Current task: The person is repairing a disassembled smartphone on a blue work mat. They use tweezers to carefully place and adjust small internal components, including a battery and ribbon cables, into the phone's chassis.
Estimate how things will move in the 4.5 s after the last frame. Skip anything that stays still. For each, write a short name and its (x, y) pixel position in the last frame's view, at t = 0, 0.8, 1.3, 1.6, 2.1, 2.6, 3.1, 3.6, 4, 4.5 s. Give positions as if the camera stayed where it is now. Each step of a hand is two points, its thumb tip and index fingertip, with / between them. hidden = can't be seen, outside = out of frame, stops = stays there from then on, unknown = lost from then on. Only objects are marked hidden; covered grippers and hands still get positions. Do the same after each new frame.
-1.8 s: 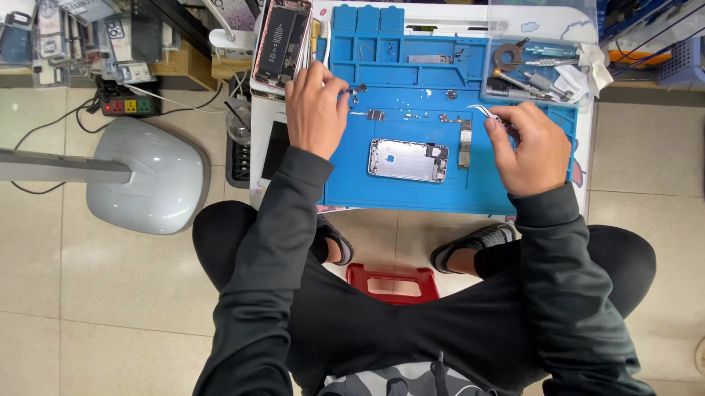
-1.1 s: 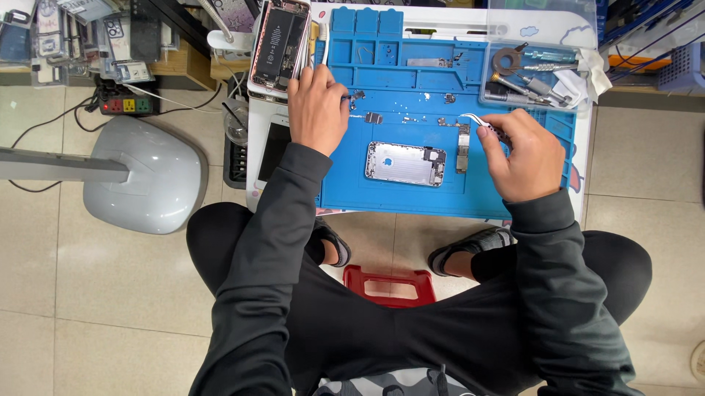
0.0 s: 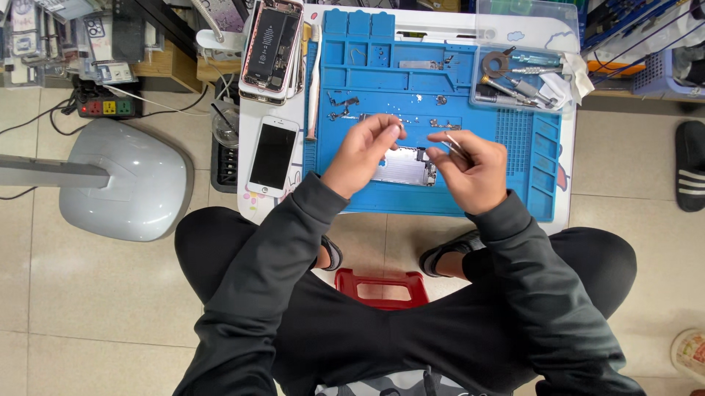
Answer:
curved metal tweezers: (457, 148) (445, 158) (435, 158) (429, 166) (426, 168) (420, 163) (396, 167) (378, 174) stops
tiny metal part: (398, 124) (413, 153) (414, 155) (410, 160) (408, 163) (401, 159) (373, 168) (361, 176) stops
left hand: (397, 129)/(403, 127) (411, 157)/(417, 153) (409, 161)/(415, 158) (409, 162)/(418, 166) (405, 159)/(411, 161) (400, 162)/(404, 156) (368, 179)/(370, 143) (358, 180)/(372, 136) stops
right hand: (431, 148)/(430, 139) (415, 156)/(418, 155) (420, 163)/(417, 161) (421, 166)/(415, 166) (414, 161)/(414, 164) (411, 161)/(409, 158) (396, 166)/(391, 160) (380, 175)/(379, 173) (382, 176)/(373, 171) (384, 182)/(383, 175)

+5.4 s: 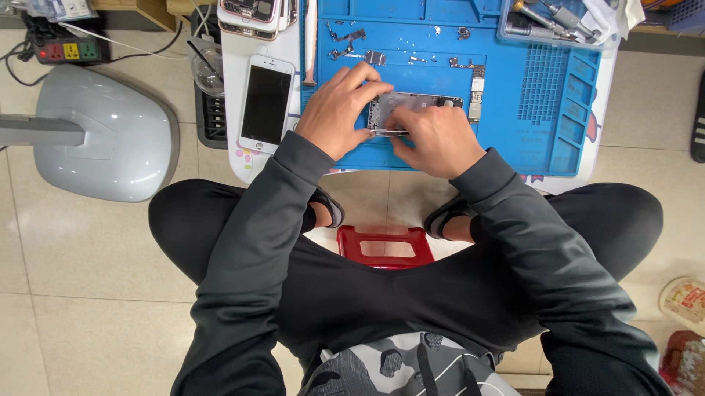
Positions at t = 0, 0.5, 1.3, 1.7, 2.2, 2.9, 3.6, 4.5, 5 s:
curved metal tweezers: (391, 132) (393, 133) (404, 129) (401, 130) (465, 97) (549, 91) (548, 95) (558, 116) (558, 116)
left hand: (373, 136)/(388, 88) (372, 135)/(389, 86) (374, 135)/(392, 88) (370, 135)/(390, 88) (373, 131)/(383, 90) (339, 60)/(330, 52) (354, 65)/(351, 69) (362, 133)/(365, 123) (365, 131)/(369, 123)
right hand: (396, 135)/(397, 129) (398, 136)/(396, 129) (411, 125)/(413, 125) (409, 129)/(412, 127) (457, 98)/(457, 94) (541, 105)/(548, 90) (540, 102)/(554, 100) (390, 134)/(393, 124) (387, 133)/(388, 128)

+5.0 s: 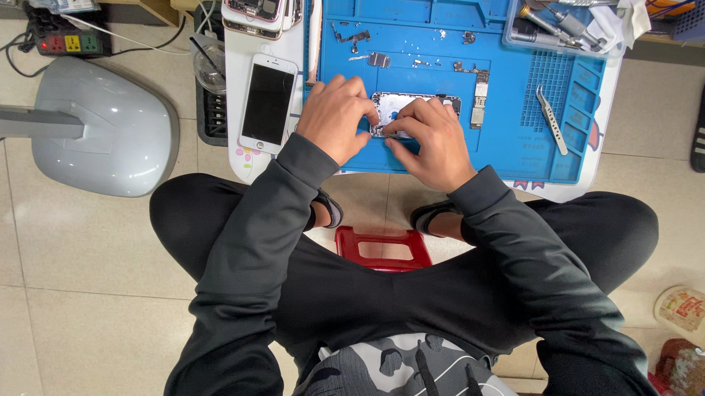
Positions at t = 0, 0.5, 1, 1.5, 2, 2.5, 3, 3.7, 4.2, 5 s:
curved metal tweezers: (552, 121) (552, 121) (552, 121) (552, 121) (552, 121) (552, 121) (553, 105) (477, 115) (471, 117) (456, 93)
small black flex cable piece: (382, 133) (384, 131) (386, 124) (393, 123) (394, 123) (455, 124) (510, 125) stops
tiny metal part: hidden hidden hidden hidden hidden hidden (406, 68) (431, 100) (427, 103) (422, 100)
left hand: (366, 133)/(370, 126) (350, 67)/(345, 56) (364, 31)/(357, 32) (360, 30)/(350, 30) (341, 24)/(350, 35) (369, 56)/(366, 68) (401, 73)/(409, 80) (421, 103)/(434, 106) (422, 106)/(436, 108) (416, 100)/(427, 99)
right hand: (388, 136)/(389, 131) (387, 126)/(392, 130) (392, 117)/(389, 119) (401, 113)/(398, 119) (400, 114)/(405, 120) (484, 103)/(488, 107) (547, 112)/(562, 108) (483, 124)/(462, 109) (451, 119)/(445, 110) (446, 109)/(441, 100)

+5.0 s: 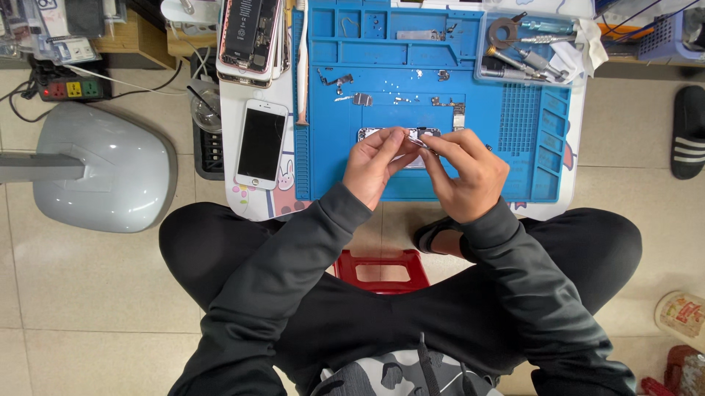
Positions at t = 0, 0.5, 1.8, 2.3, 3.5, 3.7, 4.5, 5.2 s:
curved metal tweezers: (424, 145) (432, 145) (413, 149) (419, 153) (392, 160) (373, 162) (393, 145) (394, 146)
tiny metal part: (405, 133) (406, 136) (395, 139) (398, 143) (378, 154) (364, 157) (378, 139) (384, 141)
left hand: (399, 134)/(409, 132) (400, 136)/(410, 132) (392, 142)/(397, 135) (391, 143)/(396, 135) (345, 139)/(347, 131) (349, 150)/(350, 139) (373, 148)/(377, 133) (382, 144)/(383, 138)
right hand: (426, 143)/(420, 136) (429, 143)/(421, 140) (423, 145)/(415, 138) (422, 148)/(415, 143) (402, 156)/(398, 152) (385, 158)/(382, 154) (403, 143)/(395, 142) (402, 146)/(394, 143)

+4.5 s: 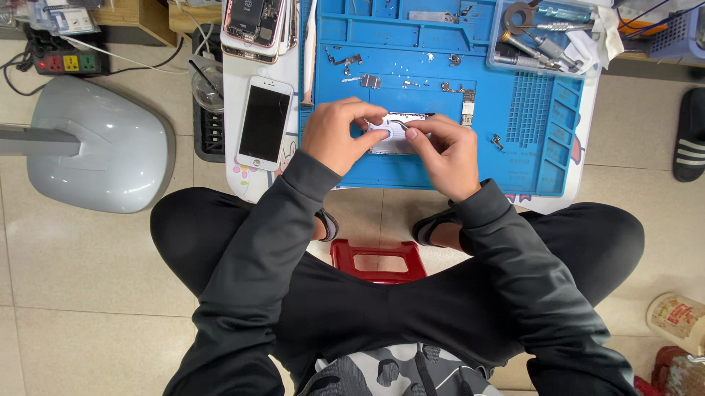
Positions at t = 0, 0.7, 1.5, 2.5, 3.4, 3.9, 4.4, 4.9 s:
curved metal tweezers: (403, 126) (404, 128) (388, 150) (383, 153) (526, 131) (518, 145) stops
small black flex cable piece: (497, 141) (497, 141) (497, 141) (497, 141) (497, 141) (499, 141) (491, 134) (383, 143)
tiny metal part: (387, 122) (393, 124) (375, 150) hidden hidden hidden hidden hidden
left hand: (381, 131)/(386, 115) (391, 126)/(393, 120) (364, 154)/(381, 109) (365, 153)/(387, 114) (367, 150)/(384, 111) (371, 150)/(385, 109) (373, 151)/(381, 117) (368, 149)/(372, 135)
right hand: (412, 127)/(403, 125) (410, 130)/(403, 127) (400, 147)/(399, 147) (395, 152)/(392, 147) (523, 137)/(526, 133) (502, 149)/(506, 142) (496, 137)/(500, 138) (394, 142)/(396, 144)

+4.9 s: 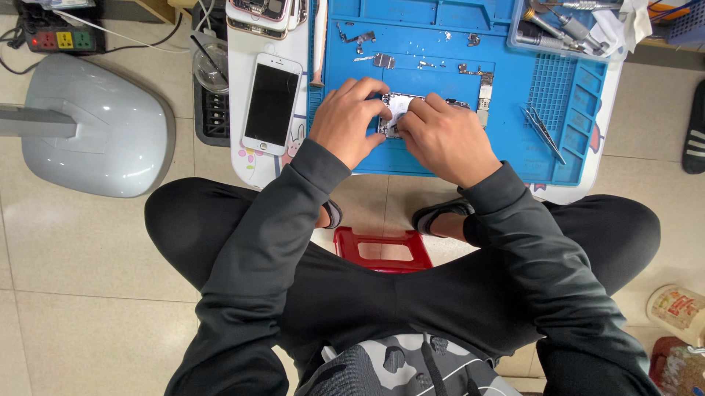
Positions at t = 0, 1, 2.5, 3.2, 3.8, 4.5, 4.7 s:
left hand: (380, 134)/(385, 119) (384, 134)/(382, 128) (382, 136)/(382, 131) (382, 137)/(381, 134) (382, 136)/(382, 134) (390, 129)/(387, 125) (390, 132)/(383, 127)
right hand: (408, 126)/(410, 129) (398, 140)/(403, 133) (398, 137)/(399, 133) (395, 137)/(401, 137) (392, 139)/(398, 137) (401, 136)/(399, 136) (400, 136)/(399, 136)

